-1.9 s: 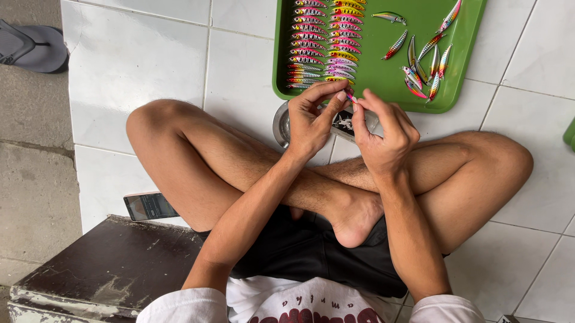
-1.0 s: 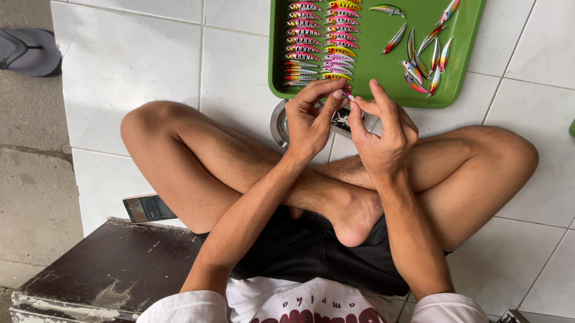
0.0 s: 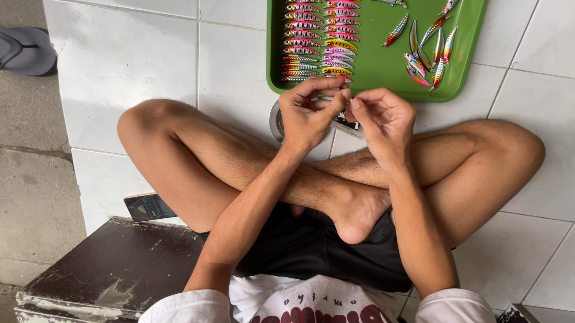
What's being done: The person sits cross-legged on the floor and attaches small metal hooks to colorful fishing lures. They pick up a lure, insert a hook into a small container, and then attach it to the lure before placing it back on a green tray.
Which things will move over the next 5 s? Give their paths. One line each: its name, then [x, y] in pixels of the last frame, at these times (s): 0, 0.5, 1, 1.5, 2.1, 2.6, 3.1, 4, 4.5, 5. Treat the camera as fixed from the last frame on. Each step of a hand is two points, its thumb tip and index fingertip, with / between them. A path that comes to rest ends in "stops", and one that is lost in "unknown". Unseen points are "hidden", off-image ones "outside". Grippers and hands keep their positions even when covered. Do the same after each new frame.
rainbow fishing lure with pink back: [346, 92] [347, 91] [351, 92] [362, 92] outside outside outside outside outside outside
rainbow fishing lure with pink back: [450, 4] [450, 4] [450, 4] [450, 4] [450, 4] [450, 4] [450, 4] [450, 4] [450, 4] outside
green and yellow fishing lure: [389, 1] [389, 1] [389, 1] [389, 1] [389, 1] [389, 1] [389, 1] [389, 1] [388, 5] [397, 14]
left hand: [349, 92]/[341, 80] [353, 94]/[344, 82] [352, 89]/[349, 76] [351, 82]/[344, 68] [328, 60]/[326, 61] [340, 65]/[337, 68] [339, 66]/[337, 68] [338, 66]/[337, 69] [340, 68]/[338, 71] [343, 74]/[341, 72]
right hand: [354, 101]/[354, 98] [356, 102]/[358, 106] [359, 101]/[361, 100] [362, 92]/[372, 81] outside outside outside outside [384, 5]/outside outside

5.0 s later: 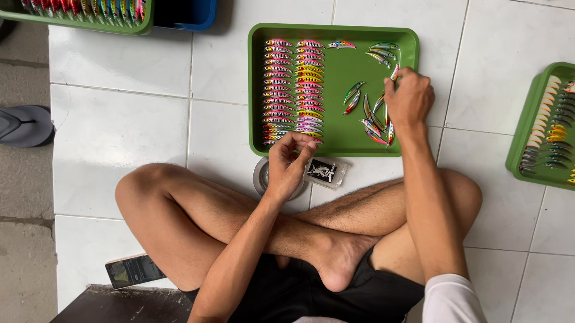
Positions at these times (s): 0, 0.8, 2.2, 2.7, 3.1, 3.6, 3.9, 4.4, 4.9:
rainbow fishing lure with pink back: [394, 74] [339, 168] [312, 146] [310, 145] [304, 144] [304, 144] [306, 144] [310, 158] [320, 158]
small white stick: hidden hidden hidden hidden hidden hidden hidden [335, 169] [329, 157]
left hand: [314, 143]/[312, 142] [336, 172]/[341, 164] [310, 148]/[304, 132] [305, 155]/[310, 135] [303, 152]/[312, 137] [303, 153]/[312, 139] [303, 155]/[313, 141] [324, 161]/[328, 155] [329, 161]/[331, 157]
right hand: [390, 81]/[397, 77] [338, 169]/[335, 165] [329, 180]/[330, 173] [333, 177]/[336, 172] [342, 174]/[336, 168] [334, 175]/[333, 169] [333, 176]/[332, 171] [339, 173]/[342, 167] [333, 156]/[337, 151]

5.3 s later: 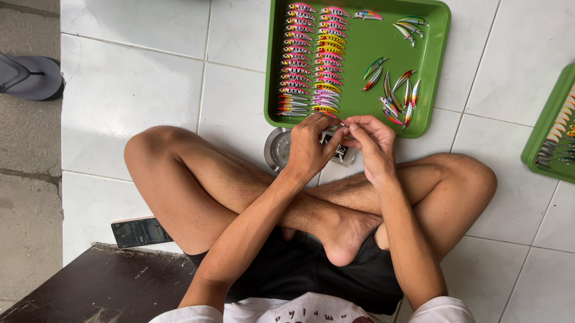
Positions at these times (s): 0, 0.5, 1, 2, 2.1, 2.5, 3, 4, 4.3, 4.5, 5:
small white stick: [345, 126] [342, 127] [344, 127] [349, 127] [349, 128] [349, 129] [351, 126] [365, 116] [355, 122] [347, 126] [344, 121]
left hand: [344, 127]/[341, 123] [340, 132]/[339, 130] [343, 135]/[341, 133] [295, 137]/[297, 138] [292, 139]/[296, 139] [292, 149]/[296, 149] [304, 151]/[301, 150] [338, 120]/[344, 110] [334, 117]/[336, 107] stops
right hand: [350, 123]/[348, 119] [348, 126]/[342, 125] [346, 128]/[342, 129] [351, 131]/[350, 128] [352, 132]/[350, 129] [352, 133]/[350, 130] [354, 131]/[352, 128] [365, 121]/[367, 118] [352, 127]/[351, 126] [350, 125]/[348, 123] [352, 125]/[346, 124]

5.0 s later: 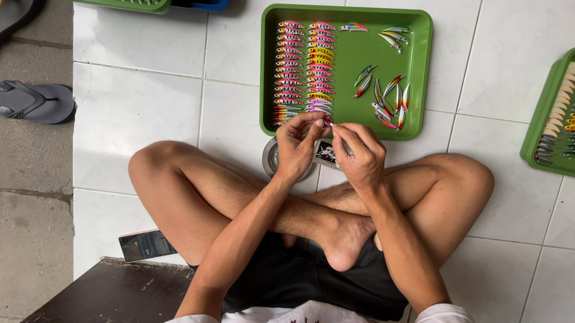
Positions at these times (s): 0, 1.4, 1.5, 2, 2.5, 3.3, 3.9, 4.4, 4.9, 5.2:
left hand: [322, 120]/[324, 113] [322, 117]/[323, 113] [321, 118]/[323, 113] [322, 118]/[323, 114] [322, 121]/[323, 114] [322, 121]/[323, 115] [323, 121]/[323, 116] [328, 123]/[320, 115] [330, 124]/[322, 116] [332, 126]/[325, 117]

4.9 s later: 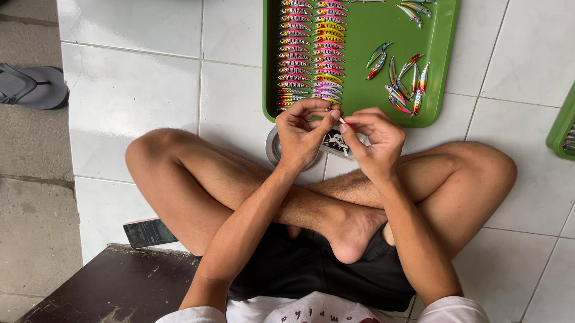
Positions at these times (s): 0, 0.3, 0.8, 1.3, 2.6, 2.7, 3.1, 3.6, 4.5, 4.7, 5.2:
rainbow fishing lure with pink back: [341, 118] [342, 118] [337, 113] hidden [366, 15] [368, 12] [367, 14] [364, 5] stops
left hand: [339, 112]/[331, 103] [342, 114]/[334, 104] [346, 116]/[338, 104] [339, 111]/[336, 105] [340, 96]/[327, 82] [344, 96]/[334, 85] [342, 96]/[335, 87] stops
right hand: [342, 124]/[347, 119] [343, 124]/[346, 119] [344, 122]/[348, 122] [344, 121]/[345, 122] [377, 13]/[377, 10] [377, 11]/[376, 7] [371, 10]/[372, 4] [370, 0]/outside [371, 1]/outside stops

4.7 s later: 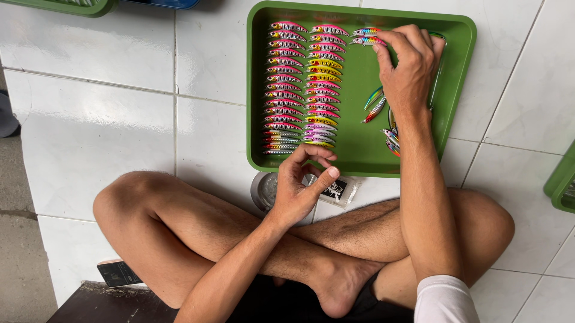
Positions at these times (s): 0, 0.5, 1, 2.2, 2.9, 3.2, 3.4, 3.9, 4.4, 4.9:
silver and pink fishing lure: [391, 137] [391, 137] [391, 137] [391, 137] [391, 137] [391, 137] [391, 137] [392, 138] [383, 142] [365, 183]
left hand: [337, 169]/[331, 157] [338, 169]/[332, 157] [337, 168]/[331, 157] [337, 169]/[330, 158] [325, 159]/[321, 157] [320, 166]/[316, 160] [320, 172]/[316, 168] [322, 173]/[319, 169] [321, 176]/[318, 172] [346, 202]/[356, 177]
right hand: [376, 42]/[377, 34] [377, 41]/[381, 32] [377, 41]/[382, 32] [370, 42]/[373, 37] [436, 61]/[429, 73] [423, 139]/[416, 129] [405, 138]/[407, 123] [391, 140]/[399, 138] [382, 146]/[383, 142] [362, 192]/[367, 188]

